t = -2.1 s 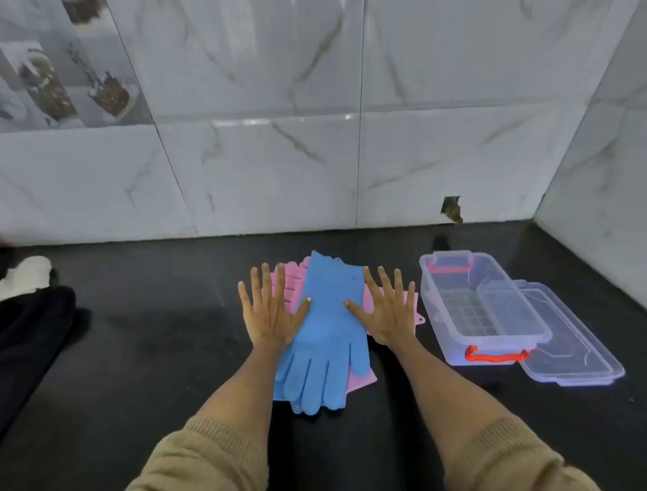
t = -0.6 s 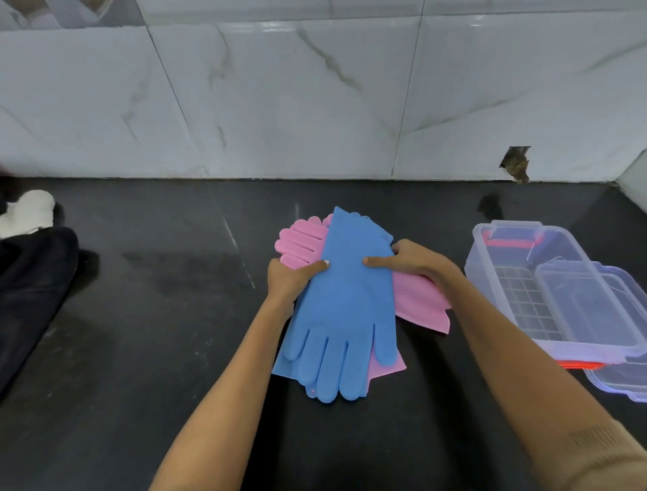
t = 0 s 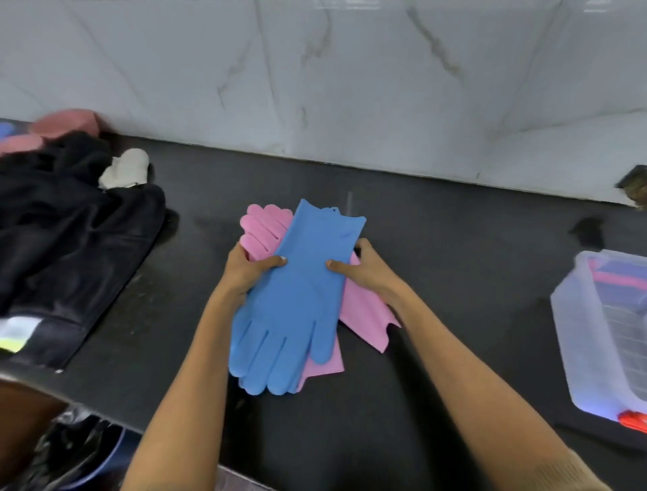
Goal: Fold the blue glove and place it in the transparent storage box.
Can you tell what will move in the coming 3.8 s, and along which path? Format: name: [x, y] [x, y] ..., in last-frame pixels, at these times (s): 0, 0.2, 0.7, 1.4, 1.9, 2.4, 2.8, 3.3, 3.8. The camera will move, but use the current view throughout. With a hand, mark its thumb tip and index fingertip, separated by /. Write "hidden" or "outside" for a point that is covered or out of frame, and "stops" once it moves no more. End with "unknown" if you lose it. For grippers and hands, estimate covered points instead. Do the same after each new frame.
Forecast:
blue silicone glove: [295, 296] [230, 293] [223, 272] [440, 222] [437, 303] [402, 344] [398, 344] [389, 338] [372, 318]
blue silicone glove: [275, 338] [254, 332] [201, 315] stops
pink silicone glove: [354, 296] [275, 290] [248, 272] stops
pink silicone glove: [326, 359] [252, 353] [245, 340] stops
left hand: [289, 259]/[272, 240] [223, 261]/[206, 248] [251, 244]/[256, 253] [381, 223]/[446, 260] [393, 221]/[433, 248] [394, 257]/[407, 264] [375, 250]/[345, 223] [344, 290]/[339, 294] [328, 274]/[326, 280]
right hand: [327, 262]/[346, 243] [258, 259]/[279, 238] [275, 221]/[278, 224] [487, 167]/[453, 164] [470, 331]/[469, 336] [427, 387]/[441, 382] [453, 313]/[452, 312] [431, 315]/[430, 318] [408, 299]/[412, 301]

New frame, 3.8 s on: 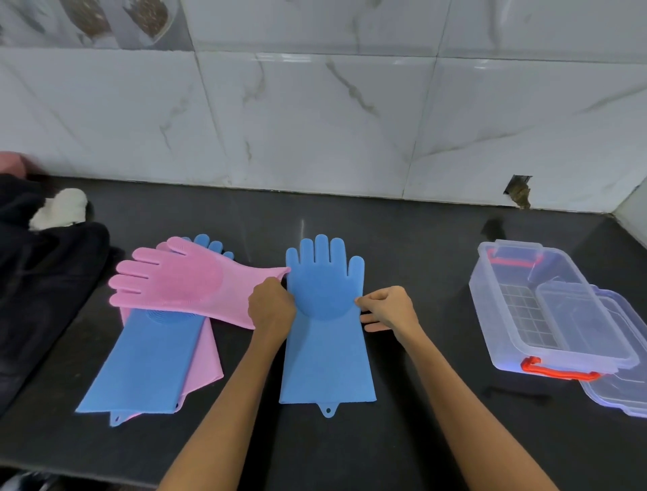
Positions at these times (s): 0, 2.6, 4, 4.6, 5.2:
blue silicone glove: [157, 339] [319, 248] [411, 327] stops
left hand: [282, 288]/[281, 294] [298, 214]/[321, 209] [379, 342]/[373, 304] [290, 268]/[277, 269] [296, 283]/[284, 292]
right hand: [356, 301]/[360, 302] [379, 242]/[347, 245] [433, 293]/[440, 279] [379, 286]/[381, 273] [343, 292]/[353, 290]

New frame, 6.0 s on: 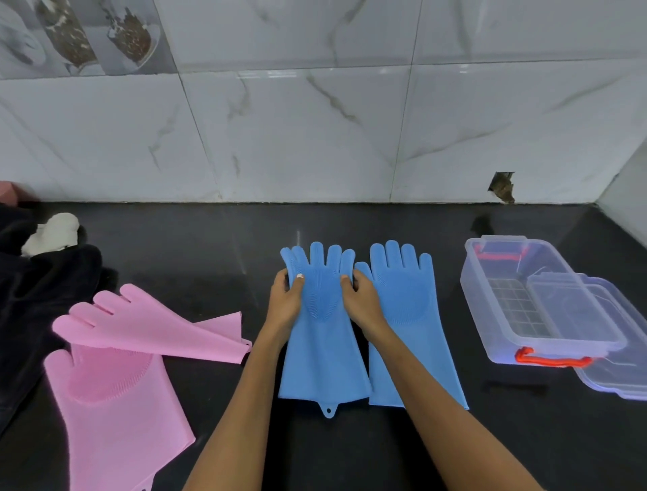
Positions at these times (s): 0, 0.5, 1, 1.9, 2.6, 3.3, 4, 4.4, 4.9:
blue silicone glove: [323, 326] [389, 311] [407, 324] [418, 332] [415, 336] [364, 339] [358, 331] [360, 325] [359, 320]
blue silicone glove: [410, 326] [410, 326] [410, 326] [410, 326] [409, 337] [360, 336] [356, 330] stops
left hand: [302, 271]/[300, 267] [355, 260]/[355, 247] [371, 285]/[366, 283] [368, 304]/[365, 313] [373, 298]/[361, 310] [322, 296]/[316, 307] [319, 296]/[310, 308] [322, 293]/[313, 306] [312, 319]/[317, 310]
right hand: [343, 273]/[338, 277] [412, 261]/[415, 251] [430, 288]/[428, 293] [444, 295]/[447, 295] [440, 305]/[444, 310] [390, 302]/[393, 306] [387, 293]/[393, 292] [388, 290]/[393, 290] [393, 314]/[381, 314]

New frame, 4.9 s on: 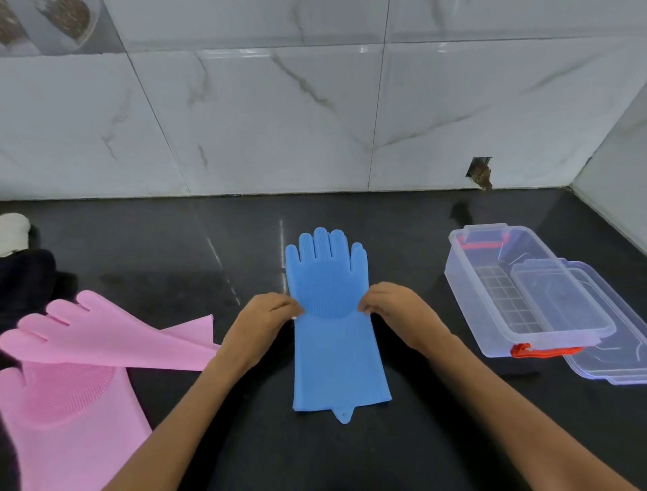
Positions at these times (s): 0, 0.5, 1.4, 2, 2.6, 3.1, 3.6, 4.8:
blue silicone glove: [334, 322] [333, 320] [334, 321] [326, 264] [323, 261] [321, 264] [312, 284] [525, 273]
blue silicone glove: [335, 325] [335, 322] [334, 324] [327, 267] [323, 264] [322, 266] [312, 286] [523, 276]
left hand: [289, 319]/[294, 309] [259, 360]/[296, 328] [271, 352]/[298, 332] [297, 287]/[293, 293] [303, 267]/[285, 285] [300, 266]/[291, 272] [289, 276]/[269, 264] [500, 272]/[501, 219]
right hand: [372, 310]/[360, 310] [376, 325]/[356, 316] [375, 323]/[362, 324] [362, 266]/[369, 285] [353, 266]/[367, 254] [340, 255]/[349, 269] [339, 261]/[339, 266] [536, 257]/[537, 214]

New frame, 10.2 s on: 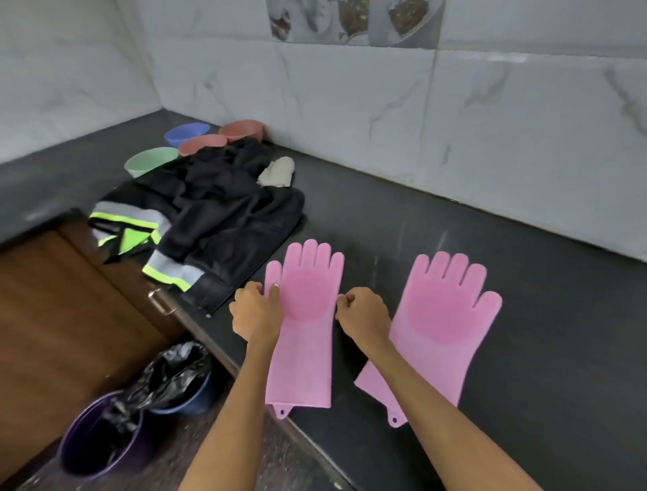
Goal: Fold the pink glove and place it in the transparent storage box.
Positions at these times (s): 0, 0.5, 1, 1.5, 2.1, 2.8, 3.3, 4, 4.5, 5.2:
pink silicone glove: [433, 339] [433, 339] [433, 339] [433, 339] [433, 339] [433, 339] [424, 336] [486, 356] [548, 401] [537, 398]
pink silicone glove: [303, 324] [306, 327] [331, 324] [507, 353] [542, 401] [552, 401] [552, 401] [552, 401] [552, 401] [546, 403]
left hand: [272, 284]/[260, 288] [275, 289]/[268, 292] [430, 282]/[446, 284] [498, 296]/[491, 277] [514, 340]/[502, 327] [441, 293]/[446, 291] [390, 295]/[387, 291] [460, 317]/[485, 285] [516, 358]/[533, 324] [488, 355]/[481, 342]
right hand: [345, 293]/[345, 310] [326, 293]/[331, 297] [355, 276]/[355, 280] [553, 310]/[554, 298] [599, 385]/[604, 375] [575, 371]/[581, 356] [481, 333]/[481, 340] [507, 310]/[503, 288] [605, 389]/[609, 362] [591, 396]/[604, 383]

